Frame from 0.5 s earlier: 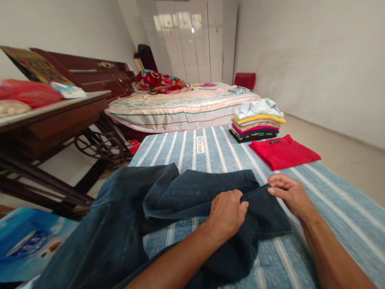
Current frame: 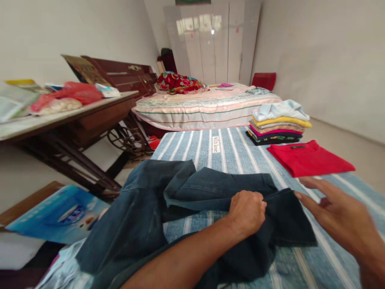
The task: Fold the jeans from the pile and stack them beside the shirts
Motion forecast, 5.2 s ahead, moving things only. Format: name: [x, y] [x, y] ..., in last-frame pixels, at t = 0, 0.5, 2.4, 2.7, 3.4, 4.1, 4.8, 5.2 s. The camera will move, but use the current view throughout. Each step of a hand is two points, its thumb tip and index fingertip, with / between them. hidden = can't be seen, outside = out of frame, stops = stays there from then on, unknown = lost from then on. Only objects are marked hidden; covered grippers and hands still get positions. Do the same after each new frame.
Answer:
dark blue jeans: [158, 213] [148, 232] [183, 200] [192, 230] [198, 229] [194, 233] [197, 228] [198, 229]
left hand: [266, 204]/[260, 209] [280, 211]/[275, 209] [238, 211]/[234, 212] [242, 196]/[237, 203] [242, 191]/[239, 196] [237, 201]/[239, 197] [226, 196]/[222, 198] [231, 190]/[226, 196]
right hand: [294, 196]/[295, 182] [282, 207]/[276, 203] unknown

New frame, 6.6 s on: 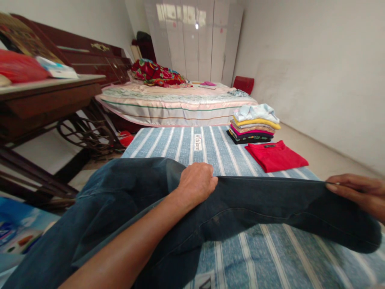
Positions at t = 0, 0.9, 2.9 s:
dark blue jeans: [183, 229] [185, 236] [195, 214]
left hand: [215, 178]/[209, 184] [222, 192]/[220, 199] [166, 228]/[169, 217]

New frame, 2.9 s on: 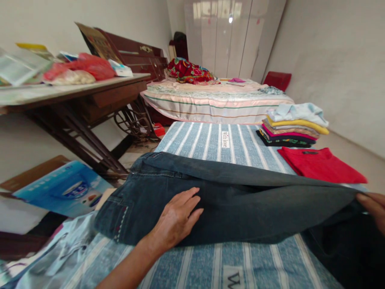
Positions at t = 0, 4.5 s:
left hand: [199, 210]/[202, 201] [207, 197]/[200, 201]

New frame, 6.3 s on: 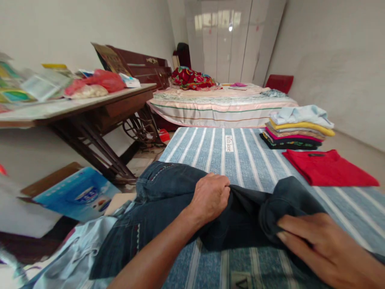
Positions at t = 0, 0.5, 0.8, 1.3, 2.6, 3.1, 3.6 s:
dark blue jeans: [238, 218] [239, 224] [236, 224] [235, 225] [225, 222] [223, 220] [224, 219]
left hand: [228, 188]/[228, 194] [234, 209]/[231, 215] [234, 211]/[231, 216] [233, 214]/[231, 218] [164, 222]/[168, 214] [162, 208]/[165, 210] [164, 203]/[170, 204]
right hand: [269, 231]/[281, 247] [240, 214]/[241, 217] [242, 213]/[238, 201] [242, 213]/[237, 207] [252, 214]/[244, 205] [254, 215]/[243, 206] [256, 214]/[242, 206]

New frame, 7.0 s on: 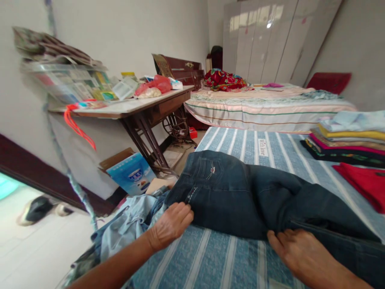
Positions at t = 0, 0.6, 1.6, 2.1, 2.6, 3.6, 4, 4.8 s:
dark blue jeans: [268, 202] [269, 204] [269, 206] [266, 203] [266, 204] [255, 192] [260, 186] [267, 188]
left hand: [190, 213]/[192, 215] [183, 214]/[188, 218] [174, 206]/[184, 192] [173, 205]/[181, 198] [172, 206]/[183, 197] [249, 219]/[262, 208] [260, 212]/[268, 203] unknown
right hand: [289, 242]/[269, 233] [282, 245]/[267, 236] [273, 246]/[261, 237] [275, 247]/[261, 240] [273, 247]/[261, 239] [340, 217]/[329, 203] outside outside/[383, 175]

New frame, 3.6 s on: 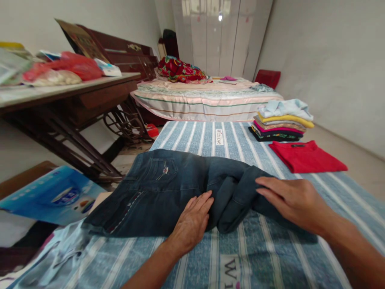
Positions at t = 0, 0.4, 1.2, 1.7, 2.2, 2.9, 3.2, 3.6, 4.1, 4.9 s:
dark blue jeans: [205, 189] [208, 182] [206, 184] [195, 172] [191, 170] [208, 194] [205, 183] [208, 195] [205, 199] [205, 199]
left hand: [204, 215]/[215, 200] [211, 206]/[218, 195] unknown
right hand: [262, 193]/[257, 184] [288, 166]/[288, 160] [285, 159]/[282, 153] [256, 215]/[273, 193] [260, 193]/[278, 180] [288, 200]/[285, 191] [290, 209]/[286, 198] [286, 219]/[282, 205] [286, 221]/[281, 204] [286, 225]/[278, 206]

